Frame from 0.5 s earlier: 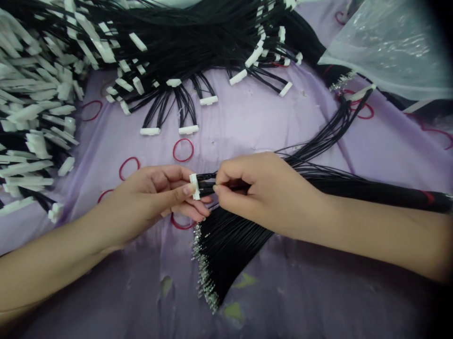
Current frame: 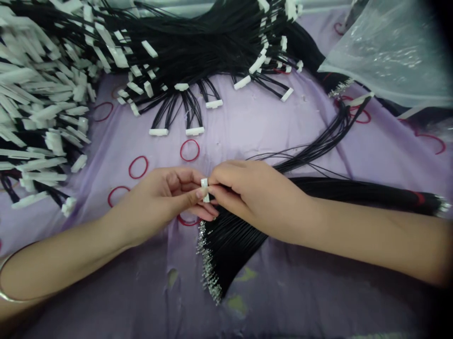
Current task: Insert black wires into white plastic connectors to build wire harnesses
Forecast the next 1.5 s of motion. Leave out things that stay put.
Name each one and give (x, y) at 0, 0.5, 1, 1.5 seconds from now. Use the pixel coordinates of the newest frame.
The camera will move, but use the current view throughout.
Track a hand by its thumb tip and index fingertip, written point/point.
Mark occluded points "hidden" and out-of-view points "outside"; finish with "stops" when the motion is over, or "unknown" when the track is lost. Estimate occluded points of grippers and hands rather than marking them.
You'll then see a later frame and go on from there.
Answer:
black wire harness with white connectors: (289, 165) (294, 151) (276, 155) (283, 152)
left hand: (217, 194)/(214, 194) (208, 185)/(204, 187) (198, 175)/(199, 180) (201, 187)/(207, 190)
right hand: (212, 189)/(220, 198) (229, 183)/(234, 185) (225, 211)/(226, 217) (222, 207)/(219, 215)

